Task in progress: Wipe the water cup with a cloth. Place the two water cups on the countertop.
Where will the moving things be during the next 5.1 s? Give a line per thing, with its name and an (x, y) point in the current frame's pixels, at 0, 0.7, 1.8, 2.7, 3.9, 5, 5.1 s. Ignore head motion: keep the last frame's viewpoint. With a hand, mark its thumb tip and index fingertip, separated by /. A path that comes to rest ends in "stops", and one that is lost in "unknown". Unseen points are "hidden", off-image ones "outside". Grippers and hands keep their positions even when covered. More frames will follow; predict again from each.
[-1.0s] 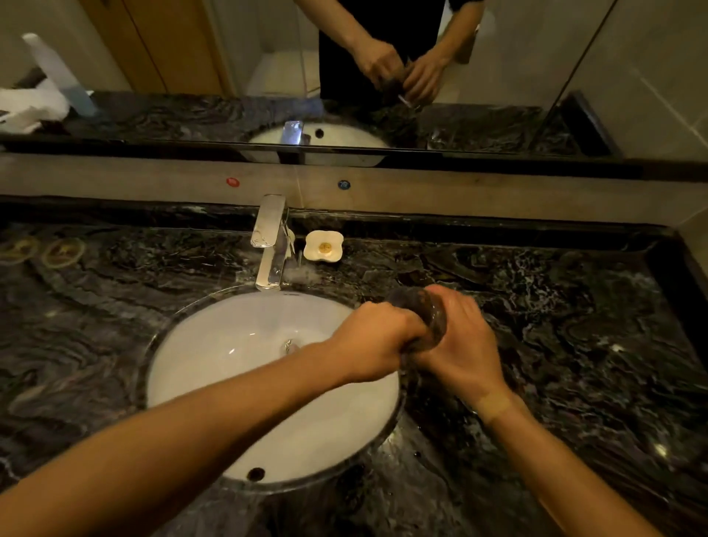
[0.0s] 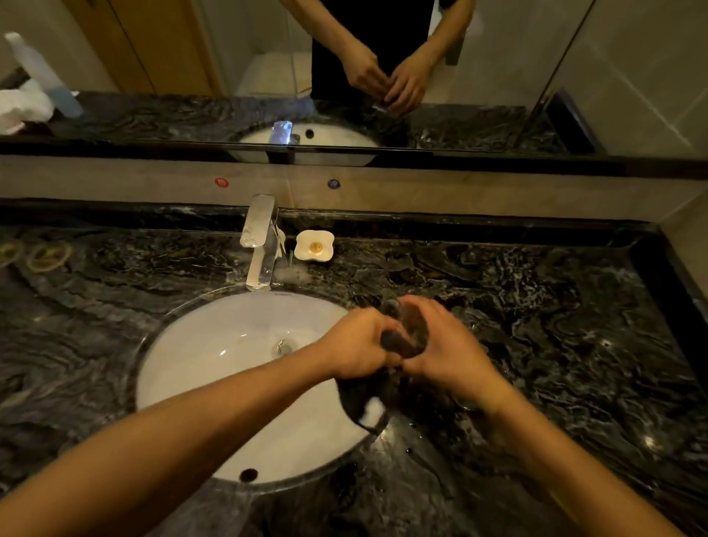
dark gray cloth: (366, 393) (391, 328) (391, 283) (391, 283) hidden hidden hidden
clear glass cup: (405, 329) (451, 310) (547, 356) (538, 432) outside outside outside
clear glass cup: hidden hidden (484, 382) (461, 403) outside outside outside
left hand: (399, 360)/(413, 348) (391, 308)/(400, 290) (451, 383)/(456, 326) (492, 436)/(464, 381) outside outside outside
right hand: (396, 359)/(397, 301) (425, 322)/(450, 289) (510, 378)/(545, 334) (502, 458)/(537, 405) outside outside outside

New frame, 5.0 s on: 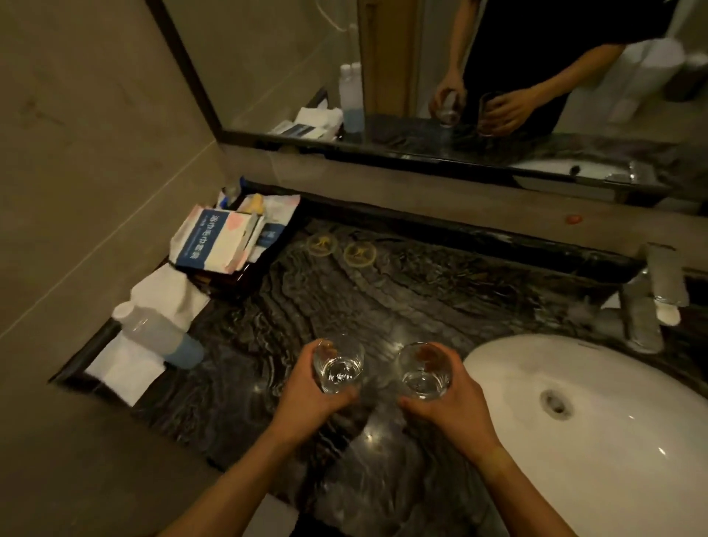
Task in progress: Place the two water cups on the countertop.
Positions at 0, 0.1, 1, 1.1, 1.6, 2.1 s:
clear glass cup: (424, 372) (419, 356) (357, 243) (355, 238) stops
clear glass cup: (337, 365) (339, 345) (309, 233) (311, 230) stops
left hand: (360, 395)/(335, 347) (359, 375)/(337, 326) (319, 248)/(306, 220) (320, 244)/(308, 216) (325, 240)/(313, 215) (327, 240)/(313, 215)
right hand: (395, 407)/(420, 348) (389, 384)/(416, 332) (336, 260)/(362, 230) (334, 253)/(360, 226) (335, 247)/(361, 222) (338, 248)/(361, 222)

